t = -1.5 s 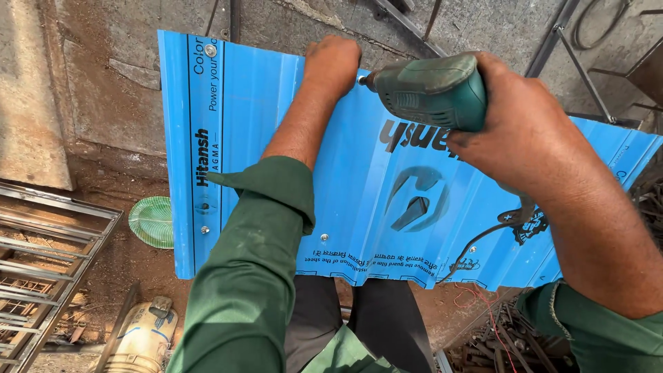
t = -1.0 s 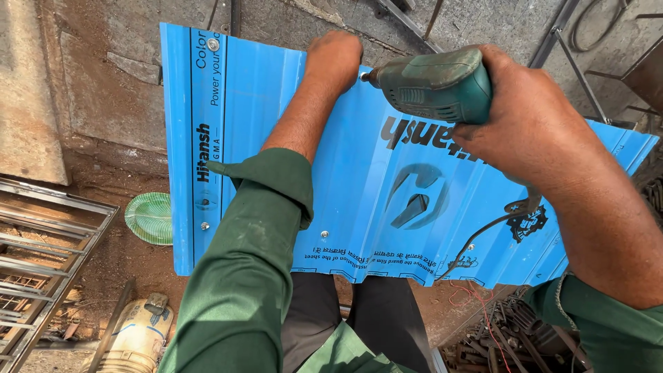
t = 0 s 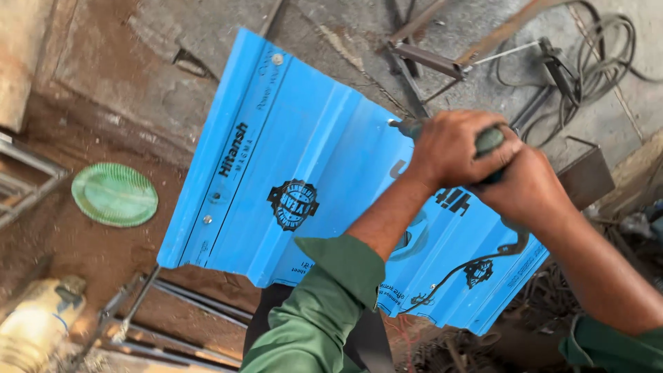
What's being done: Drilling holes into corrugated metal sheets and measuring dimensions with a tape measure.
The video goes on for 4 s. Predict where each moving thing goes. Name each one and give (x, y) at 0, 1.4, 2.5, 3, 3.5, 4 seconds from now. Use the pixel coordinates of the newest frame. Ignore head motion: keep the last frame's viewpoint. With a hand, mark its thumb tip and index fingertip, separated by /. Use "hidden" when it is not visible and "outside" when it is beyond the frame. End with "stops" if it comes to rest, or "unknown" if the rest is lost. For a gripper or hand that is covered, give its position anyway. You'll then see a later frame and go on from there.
green corded electric drill: (466, 143) (453, 143) stops
left hand: (515, 152)/(502, 125) (500, 155)/(485, 121) (499, 154)/(484, 121) (497, 153)/(481, 118) stops
right hand: (467, 183)/(480, 147) (480, 182)/(485, 125) (484, 183)/(481, 131) (483, 183)/(481, 125) (478, 183)/(476, 128) (477, 183)/(474, 129)

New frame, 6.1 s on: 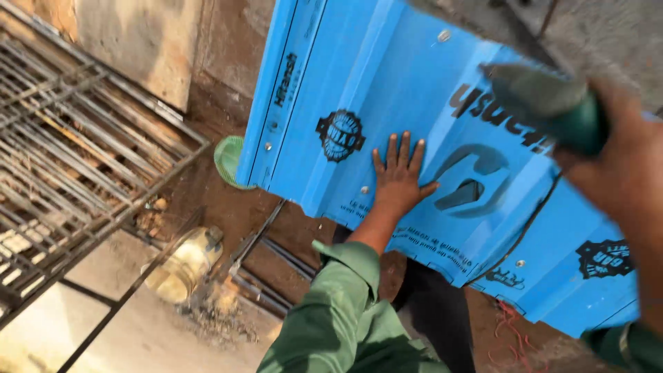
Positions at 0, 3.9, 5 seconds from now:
green corded electric drill: (549, 104) outside hidden
left hand: (436, 186)/(421, 141) outside outside
right hand: (555, 152)/(589, 89) outside unknown

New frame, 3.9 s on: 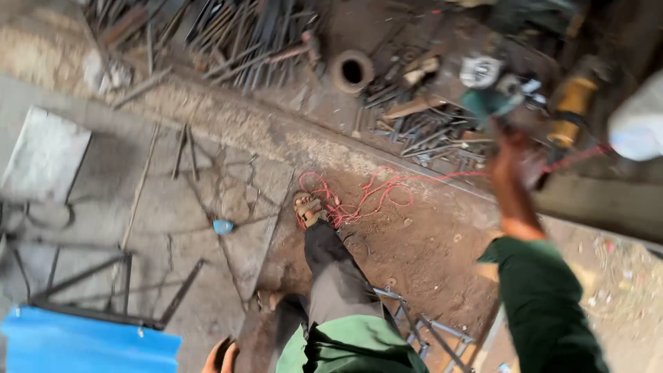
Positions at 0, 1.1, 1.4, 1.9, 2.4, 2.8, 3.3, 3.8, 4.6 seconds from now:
blue and white tape measure: (223, 226) (223, 226) (223, 226) (211, 230) (240, 252) (267, 257) (230, 329) outside outside
thin metal marking scribe: hidden hidden hidden hidden hidden (280, 198) (263, 286) (189, 311) hidden
left hand: (242, 348)/(236, 339) (296, 349)/(288, 350) (316, 327)/(311, 330) (235, 229)/(217, 239) (272, 261)/(265, 262) (291, 253)/(293, 254) (254, 308)/(250, 307) (184, 371)/outside (189, 372)/(190, 372)

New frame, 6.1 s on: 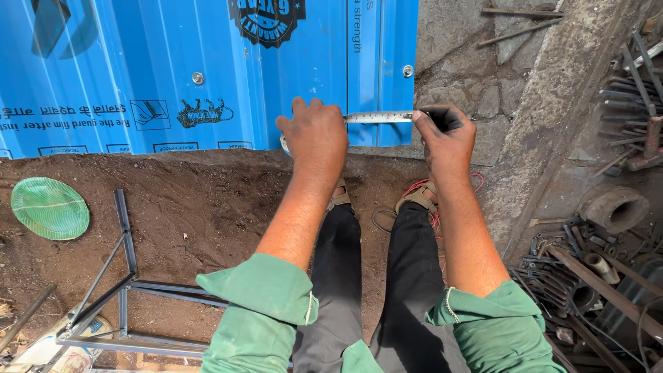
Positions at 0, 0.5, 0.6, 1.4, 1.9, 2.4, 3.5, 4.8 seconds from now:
blue and white tape measure: (290, 142) (291, 143) (292, 143) (292, 143) (290, 143) (290, 144) (327, 314) (208, 213)
thin metal marking scribe: (445, 117) (430, 129) (426, 132) (399, 153) (391, 137) (388, 148) hidden hidden
left hand: (334, 124)/(331, 128) (335, 126)/(331, 131) (336, 128)/(332, 133) (336, 128)/(331, 134) (334, 128)/(330, 132) (336, 130)/(332, 130) (301, 316)/(296, 302) (177, 201)/(190, 197)
right hand: (416, 115)/(420, 112) (436, 130)/(439, 123) (432, 127)/(434, 120) (393, 151)/(392, 141) (384, 138)/(385, 127) (380, 143)/(384, 138) unknown

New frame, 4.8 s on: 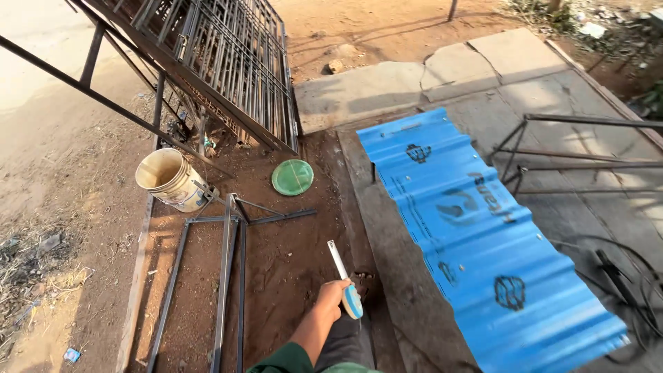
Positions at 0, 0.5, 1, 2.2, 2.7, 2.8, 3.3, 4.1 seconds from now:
blue and white tape measure: (352, 301) (340, 171) (337, 143) (337, 138) (338, 140) (339, 141) (338, 143) (342, 134)
left hand: (349, 280)/(354, 285) (334, 154)/(337, 159) (330, 128)/(334, 132) (329, 127)/(335, 129) (331, 128)/(336, 130) (331, 129)/(336, 131) (329, 130)/(335, 133) (333, 134)/(335, 141)

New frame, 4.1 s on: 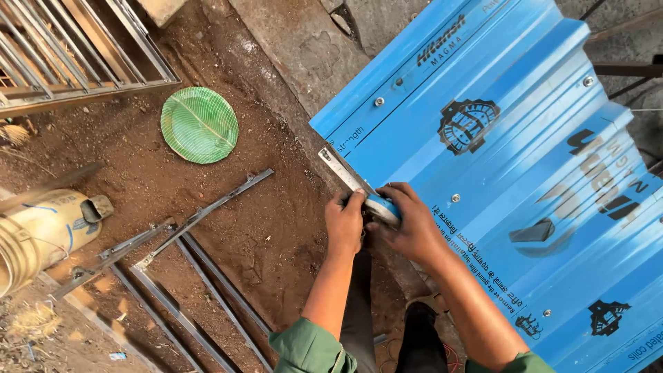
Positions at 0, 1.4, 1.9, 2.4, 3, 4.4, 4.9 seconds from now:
blue and white tape measure: (381, 209) outside outside outside outside outside outside
right hand: (364, 229)/(374, 192) outside outside outside outside outside outside

